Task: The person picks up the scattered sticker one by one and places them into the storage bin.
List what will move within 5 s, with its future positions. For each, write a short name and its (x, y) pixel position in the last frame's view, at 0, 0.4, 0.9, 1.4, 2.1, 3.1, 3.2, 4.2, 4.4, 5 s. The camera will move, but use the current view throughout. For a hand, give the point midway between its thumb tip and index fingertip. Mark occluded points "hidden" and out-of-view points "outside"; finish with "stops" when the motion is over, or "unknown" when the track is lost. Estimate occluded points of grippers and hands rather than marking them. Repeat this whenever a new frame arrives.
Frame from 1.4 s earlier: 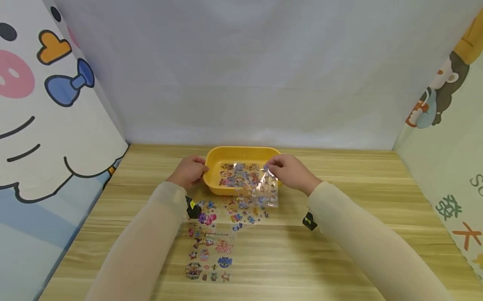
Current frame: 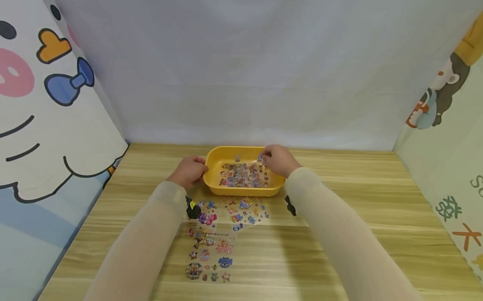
right hand: (257, 158) (258, 161) (262, 159) (259, 163) (269, 174) (261, 202) (259, 204) (256, 211) (256, 212) (255, 217)

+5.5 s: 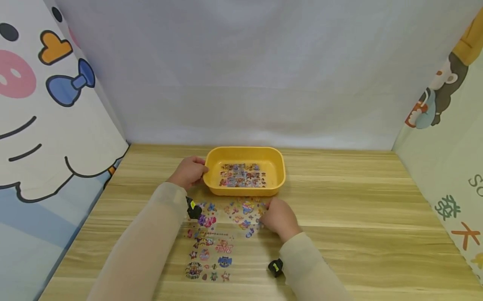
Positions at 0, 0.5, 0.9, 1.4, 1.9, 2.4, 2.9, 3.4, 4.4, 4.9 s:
clear sticker sheet with blue and yellow figures: (247, 216) (251, 220) (249, 221) (250, 217) (251, 202) (253, 185) (254, 172) (255, 160) (249, 168) (242, 176)
right hand: (260, 214) (263, 211) (259, 209) (263, 203) (268, 190) (268, 176) (267, 163) (266, 149) (258, 158) (257, 160)

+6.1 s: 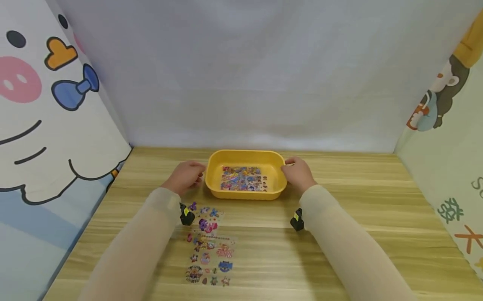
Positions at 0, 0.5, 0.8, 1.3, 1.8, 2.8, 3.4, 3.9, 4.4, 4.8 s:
clear sticker sheet with purple and pink ponies: (203, 221) (203, 221) (203, 221) (203, 221) (203, 221) (200, 220) (198, 219) (196, 211) (200, 196) (224, 166)
left hand: (205, 166) (188, 184) (184, 197) (179, 212) (179, 223) (178, 230) (179, 223) (187, 213) (194, 198) (212, 176)

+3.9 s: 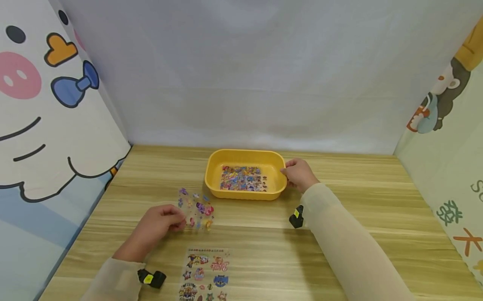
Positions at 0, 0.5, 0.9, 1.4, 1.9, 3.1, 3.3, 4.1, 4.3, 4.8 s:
clear sticker sheet with purple and pink ponies: (195, 211) (199, 195) (224, 165) (235, 174) (240, 172) (253, 179) stops
left hand: (186, 212) (193, 198) (212, 175) (223, 172) (226, 174) (201, 208) (201, 220) (198, 249) stops

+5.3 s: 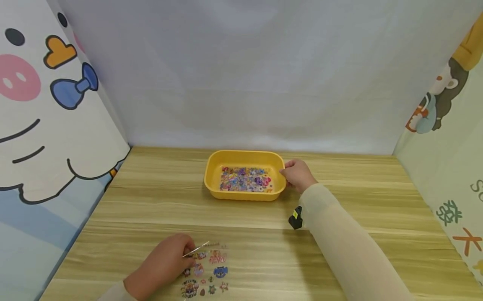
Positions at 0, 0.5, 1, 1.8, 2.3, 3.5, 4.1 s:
clear sticker sheet with badges and stars: (205, 269) (199, 267) (205, 257) (219, 240) (233, 215) (242, 165) (244, 175)
left hand: (195, 251) (190, 250) (191, 245) (202, 229) (215, 208) (227, 166) (232, 174)

